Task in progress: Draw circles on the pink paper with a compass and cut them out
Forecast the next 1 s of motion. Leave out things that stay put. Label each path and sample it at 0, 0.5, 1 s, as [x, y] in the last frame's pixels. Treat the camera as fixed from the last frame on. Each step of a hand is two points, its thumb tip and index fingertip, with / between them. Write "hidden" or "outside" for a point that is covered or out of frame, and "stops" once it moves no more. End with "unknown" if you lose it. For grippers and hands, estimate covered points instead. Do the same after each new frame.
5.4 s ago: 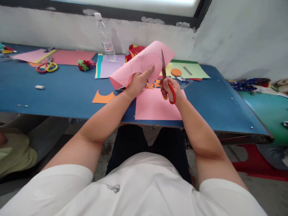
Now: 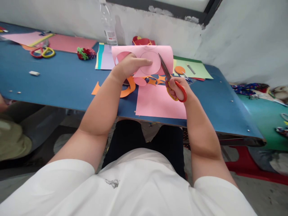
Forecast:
pink paper sheet with drawn circles: hidden [145, 58] [148, 50]

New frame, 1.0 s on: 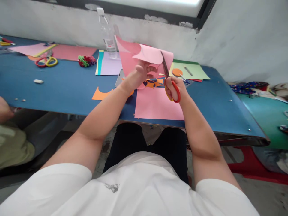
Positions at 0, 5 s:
left hand: [150, 52]/[152, 60] [153, 69]/[148, 40]

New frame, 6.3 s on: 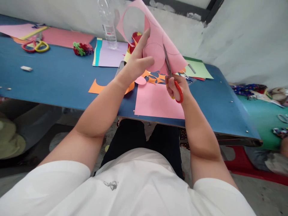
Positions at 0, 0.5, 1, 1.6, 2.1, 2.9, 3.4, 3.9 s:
pink paper sheet with drawn circles: hidden hidden [162, 57] [155, 50] [150, 44] [156, 52] stops
right hand: [168, 75]/[167, 86] [169, 75]/[168, 86] [169, 75]/[167, 86] [169, 73]/[163, 84] [172, 70]/[161, 84] [170, 74]/[160, 82] stops

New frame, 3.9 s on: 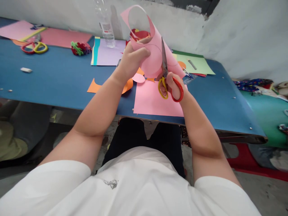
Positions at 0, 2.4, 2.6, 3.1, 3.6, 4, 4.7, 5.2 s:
pink paper sheet with drawn circles: [154, 49] hidden [167, 56] [153, 48] [153, 52] [153, 52] [153, 54] [151, 56]
right hand: [167, 69]/[158, 81] [163, 72]/[162, 83] [163, 71]/[163, 83] [164, 71]/[163, 82] [165, 71]/[162, 81] [164, 72]/[160, 83] stops

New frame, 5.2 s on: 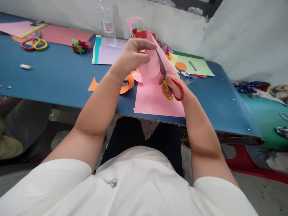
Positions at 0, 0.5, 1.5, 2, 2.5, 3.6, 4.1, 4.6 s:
scissors with red and yellow handles: [166, 77] [166, 78] [165, 79] [165, 79] [165, 79] [169, 80] [171, 81] [171, 80]
right hand: [165, 73]/[161, 85] [166, 72]/[163, 87] [163, 77]/[163, 88] [162, 77]/[164, 88] [162, 77]/[165, 89] [164, 79]/[165, 88] [167, 78]/[167, 88] [170, 74]/[170, 90]

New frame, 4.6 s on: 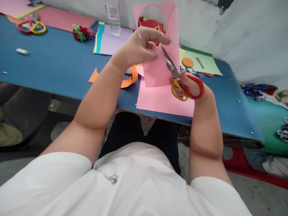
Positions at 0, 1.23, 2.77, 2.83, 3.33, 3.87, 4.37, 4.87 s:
pink paper sheet with drawn circles: [160, 49] [169, 49] [176, 54] [176, 54] [176, 57] [175, 61] [174, 61] [168, 56]
scissors with red and yellow handles: [178, 76] [176, 77] [174, 77] [174, 77] [174, 78] [174, 79] [176, 76] [179, 69]
left hand: [154, 58]/[170, 44] [154, 62]/[169, 52] [150, 62]/[171, 53] [151, 62]/[172, 53] [153, 63]/[170, 56] [151, 65]/[169, 58] [157, 60]/[169, 41] [173, 41]/[159, 52]
right hand: [179, 69]/[175, 87] [173, 76]/[171, 85] [172, 76]/[172, 86] [172, 76]/[172, 86] [172, 77]/[173, 88] [171, 79]/[173, 89] [173, 75]/[174, 86] [173, 67]/[175, 78]

